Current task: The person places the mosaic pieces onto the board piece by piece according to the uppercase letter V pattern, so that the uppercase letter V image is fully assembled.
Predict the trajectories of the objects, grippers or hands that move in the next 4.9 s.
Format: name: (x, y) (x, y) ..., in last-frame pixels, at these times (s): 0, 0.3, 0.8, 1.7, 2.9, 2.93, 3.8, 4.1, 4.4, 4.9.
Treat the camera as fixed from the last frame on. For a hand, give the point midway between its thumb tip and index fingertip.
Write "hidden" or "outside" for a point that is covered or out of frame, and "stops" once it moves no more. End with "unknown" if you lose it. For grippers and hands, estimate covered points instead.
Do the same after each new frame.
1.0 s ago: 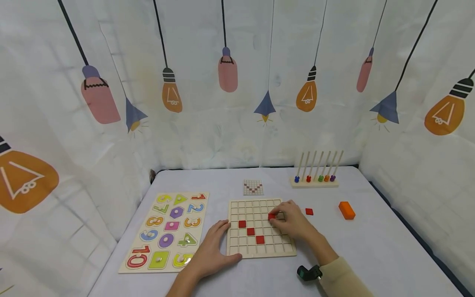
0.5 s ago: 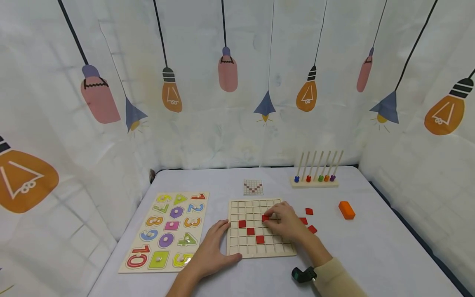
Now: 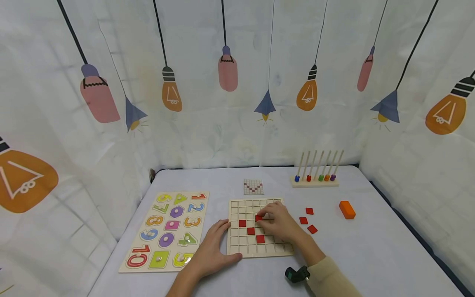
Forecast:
red square mosaic tile: (258, 218) (255, 218) (250, 217) (240, 215) (234, 215) stops
right hand: (250, 222) (246, 221) (240, 221) (231, 218) (225, 219) (225, 219) (225, 218) (225, 217) (227, 218) (239, 219)

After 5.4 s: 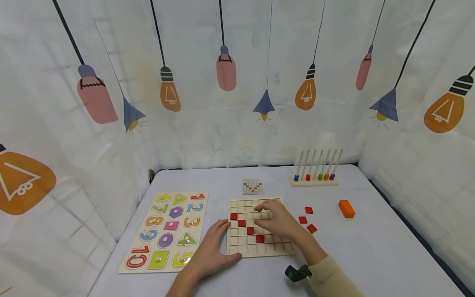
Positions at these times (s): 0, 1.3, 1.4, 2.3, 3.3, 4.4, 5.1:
red square mosaic tile: (303, 219) (303, 219) (303, 219) (303, 218) (302, 218) (295, 218) (288, 221)
right hand: (247, 218) (278, 220) (280, 220) (294, 221) (294, 222) (287, 222) (279, 225)

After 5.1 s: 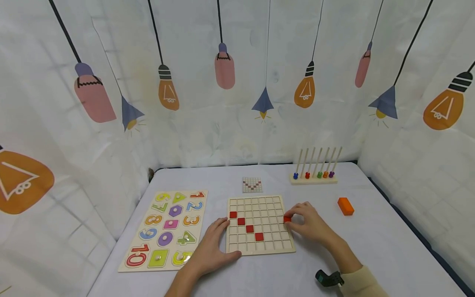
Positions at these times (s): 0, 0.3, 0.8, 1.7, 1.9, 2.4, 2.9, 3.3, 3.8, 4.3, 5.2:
red square mosaic tile: (287, 219) (285, 220) (278, 222) (267, 226) stops
right hand: (279, 223) (276, 226) (269, 228) (258, 231) (257, 231) (257, 232) (261, 229) (268, 226) (278, 225) (286, 224) (295, 229)

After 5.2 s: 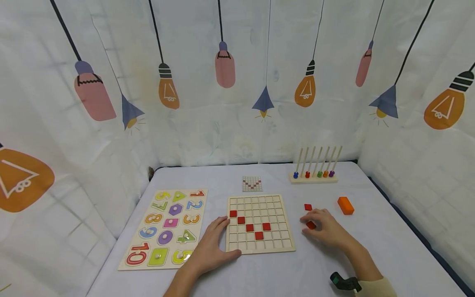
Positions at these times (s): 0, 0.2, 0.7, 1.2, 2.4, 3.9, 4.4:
red square mosaic tile: (311, 225) (311, 225) (312, 225) (312, 224) (306, 219) (286, 216) (279, 216)
right hand: (295, 228) (296, 230) (301, 230) (304, 229) (299, 225) (277, 221) (270, 220)

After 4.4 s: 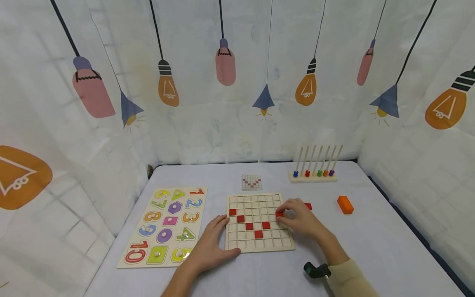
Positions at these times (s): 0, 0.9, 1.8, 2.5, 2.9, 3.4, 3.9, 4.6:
right hand: (270, 219) (263, 221) (268, 217) (275, 212) (280, 209) (290, 209) (294, 209) (298, 208)

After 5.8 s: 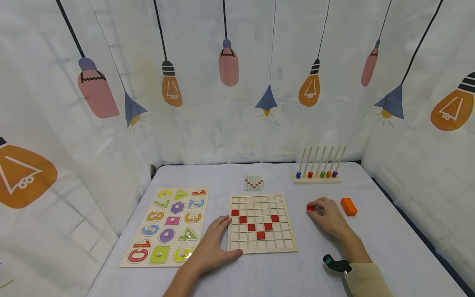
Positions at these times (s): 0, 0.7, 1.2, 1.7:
red square mosaic tile: (310, 208) (304, 206) (297, 206) (289, 207)
right hand: (301, 211) (296, 209) (290, 211) (280, 211)

